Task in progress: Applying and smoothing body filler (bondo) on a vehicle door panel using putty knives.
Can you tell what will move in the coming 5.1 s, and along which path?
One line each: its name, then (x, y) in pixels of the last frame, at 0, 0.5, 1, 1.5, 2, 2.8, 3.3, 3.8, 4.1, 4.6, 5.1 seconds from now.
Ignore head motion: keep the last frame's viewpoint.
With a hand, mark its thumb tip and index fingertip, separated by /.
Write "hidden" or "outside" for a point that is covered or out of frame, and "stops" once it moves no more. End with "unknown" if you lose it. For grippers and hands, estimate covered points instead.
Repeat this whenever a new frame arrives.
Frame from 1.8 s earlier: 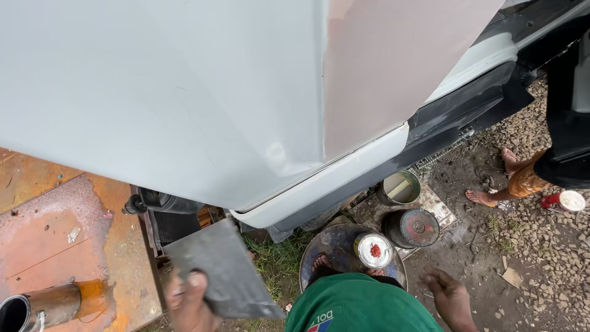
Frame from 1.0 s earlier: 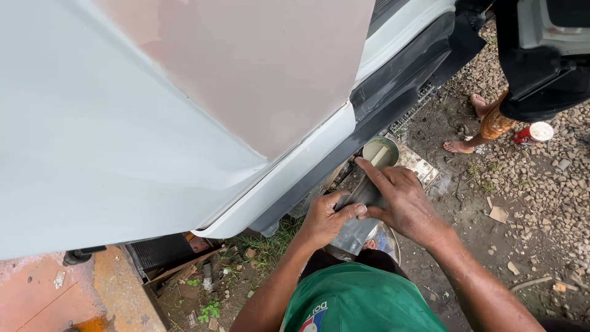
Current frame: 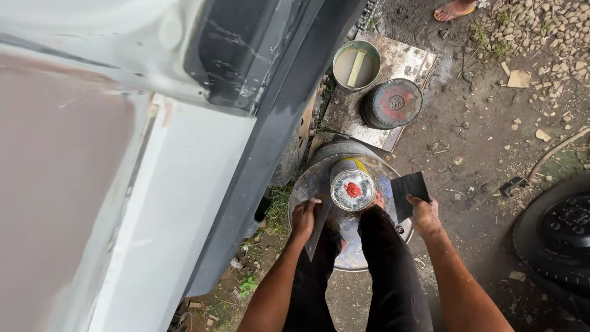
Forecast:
flat metal putty spreader: (316, 229) (344, 234) (342, 232) (308, 216) (324, 215) (324, 212) (325, 216) (325, 220) (320, 218) (301, 243) (295, 249)
flat metal putty spreader: (409, 195) (383, 201) (379, 197) (363, 203) hidden hidden hidden hidden hidden (354, 198) (354, 212)
round metal can lid with red paste: (352, 190) (352, 190) (340, 204) (307, 171) (322, 172) (316, 166) (317, 168) (316, 172) (318, 170) (303, 193) (299, 202)
left hand: (312, 199)/(317, 201) (331, 210)/(327, 201) (334, 210)/(331, 211) (304, 190)/(307, 191) (319, 191)/(323, 190) (318, 188)/(322, 186) (320, 193)/(323, 190) (318, 197)/(320, 195) (314, 194)/(317, 193) (299, 217)/(301, 218) (292, 221)/(296, 225)
right hand: (408, 196)/(410, 191) (378, 207)/(377, 206) (373, 204)/(372, 199) (361, 210)/(360, 203) (348, 192)/(356, 191) (347, 187)/(357, 186) (345, 183)/(348, 180) (351, 181)/(350, 177) (356, 186)/(364, 194) (350, 207)/(352, 203) (361, 224)/(360, 213)

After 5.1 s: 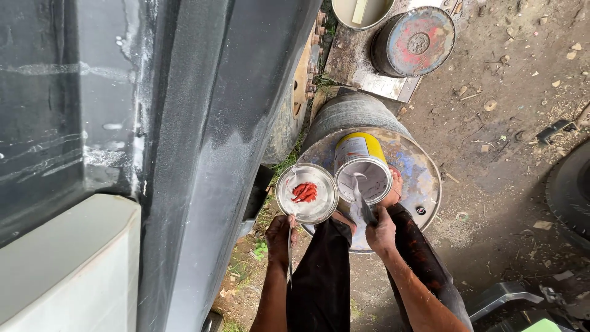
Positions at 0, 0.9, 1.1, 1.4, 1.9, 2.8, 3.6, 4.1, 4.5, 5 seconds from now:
flat metal putty spreader: (290, 254) (289, 249) (295, 241) (318, 221) (331, 219) hidden hidden hidden hidden hidden
flat metal putty spreader: (366, 208) (385, 230) (392, 240) (416, 255) (432, 261) hidden hidden hidden hidden hidden
round metal can lid with red paste: (306, 194) (314, 190) (325, 192) (353, 184) (343, 179) stops
left hand: (289, 216)/(293, 221) (294, 209)/(295, 215) (301, 207)/(301, 211) (326, 193)/(323, 196) (320, 187)/(315, 193) unknown
right hand: (373, 224)/(373, 210) (388, 246)/(395, 232) (390, 253)/(404, 245) (415, 262)/(426, 262) (431, 269)/(444, 271) unknown

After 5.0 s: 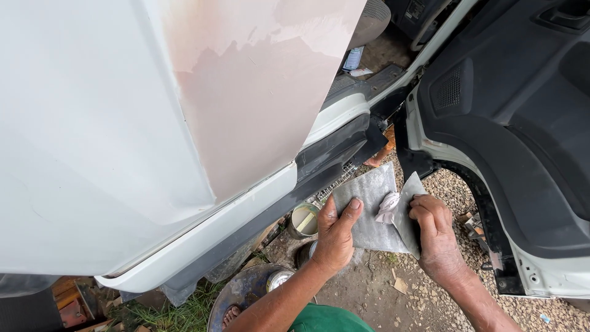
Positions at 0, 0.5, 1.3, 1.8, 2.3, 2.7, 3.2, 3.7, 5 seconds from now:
flat metal putty spreader: (371, 209) (352, 199) (352, 203) (354, 206) (343, 195) (340, 194) (345, 197) (347, 198) (301, 237)
flat metal putty spreader: (408, 212) (425, 209) (410, 245) (422, 222) (424, 235) (410, 236) (391, 232) (393, 231) (381, 255)
left hand: (356, 204)/(359, 198) (337, 194)/(339, 181) (336, 194)/(334, 190) (340, 197)/(345, 196) (328, 190)/(326, 178) (327, 190)/(327, 181) (333, 192)/(334, 182) (333, 191)/(333, 183) (291, 224)/(296, 216)
right hand: (414, 235)/(410, 211) (434, 216)/(431, 202) (399, 249)/(407, 236) (420, 242)/(421, 214) (407, 251)/(417, 232) (395, 247)/(404, 222) (389, 240)/(388, 223) (395, 238)/(387, 221) (384, 266)/(387, 257)

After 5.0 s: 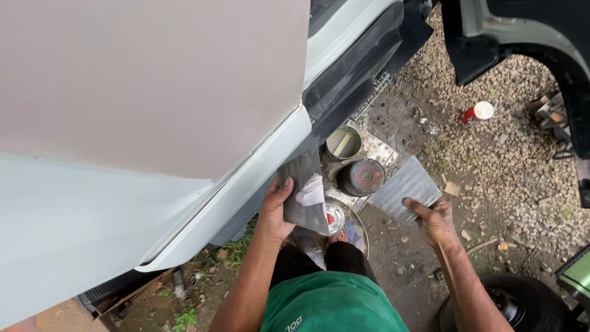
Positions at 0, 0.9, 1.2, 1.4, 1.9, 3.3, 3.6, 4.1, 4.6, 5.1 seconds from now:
flat metal putty spreader: (304, 192) (282, 231) (278, 235) (275, 238) (272, 240) (311, 187) (306, 177) (297, 170) (295, 176) (294, 177)
flat metal putty spreader: (406, 190) (345, 222) (340, 222) (339, 223) (334, 225) (383, 192) (361, 167) (348, 160) (334, 156) (337, 165)
left hand: (290, 180)/(296, 168) (274, 217)/(277, 208) (270, 221)/(275, 213) (268, 225)/(272, 218) (263, 229)/(268, 222) (302, 183)/(306, 178) (292, 166)/(298, 161) (284, 160)/(291, 153) (283, 163)/(292, 159) (281, 164)/(289, 163)
right hand: (409, 202)/(413, 190) (337, 228)/(338, 217) (333, 229)/(334, 218) (334, 229)/(333, 219) (328, 230)/(328, 221) (388, 204)/(369, 183) (388, 196)/(351, 165) (360, 187)/(333, 162) (347, 174)/(321, 161) (334, 192)/(326, 177)

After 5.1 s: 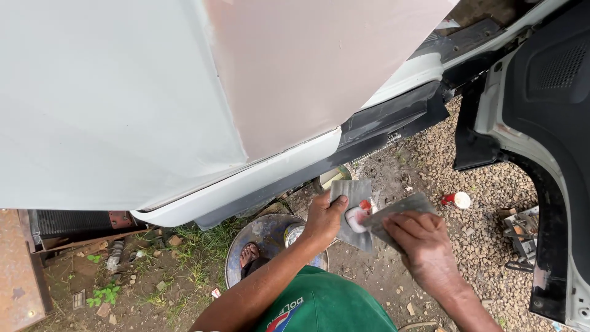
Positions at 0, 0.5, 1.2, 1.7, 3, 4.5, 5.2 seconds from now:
flat metal putty spreader: (352, 212) (352, 207) (350, 209) (349, 210) (348, 192) (354, 196) (349, 188)
flat metal putty spreader: (401, 219) (401, 220) (387, 215) (388, 223) (373, 227) (381, 218) (378, 230)
left hand: (345, 198)/(352, 199) (345, 194)/(347, 202) (344, 196)/(346, 203) (343, 193)/(348, 197) (345, 188)/(347, 190) (350, 190)/(356, 191) (346, 182)/(347, 188)
right hand: (390, 240)/(388, 225) (415, 246)/(393, 218) (393, 239)/(376, 211) (378, 247)/(375, 226) (375, 249)/(363, 227) (377, 239)/(374, 214) (376, 252)/(370, 228)

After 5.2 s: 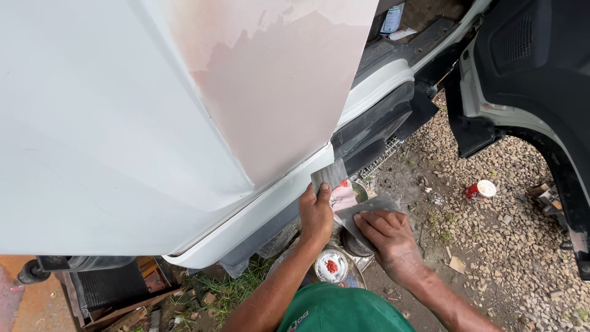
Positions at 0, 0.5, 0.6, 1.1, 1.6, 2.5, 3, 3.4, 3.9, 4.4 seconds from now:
flat metal putty spreader: (334, 186) (340, 194) (340, 195) (344, 202) (345, 201) (367, 192) (377, 181) (373, 177) (355, 128) (379, 169)
flat metal putty spreader: (367, 218) (382, 204) (383, 200) (377, 203) (380, 204) (388, 199) (388, 202) (387, 207) (414, 219) (418, 213)
left hand: (329, 181)/(333, 187) (331, 186)/(337, 184) (330, 188)/(336, 184) (337, 191)/(343, 199) (338, 191)/(344, 197) (363, 176)/(372, 177) (372, 164)/(375, 173) (366, 155)/(361, 178) (329, 113)/(344, 119) (368, 168)/(368, 161)
right hand: (372, 240)/(358, 217) (384, 226)/(371, 203) (388, 223)/(372, 196) (381, 223)/(368, 201) (389, 228)/(371, 202) (400, 216)/(379, 196) (404, 224)/(377, 205) (398, 229)/(374, 208) (419, 225)/(404, 215) (412, 225)/(417, 201)

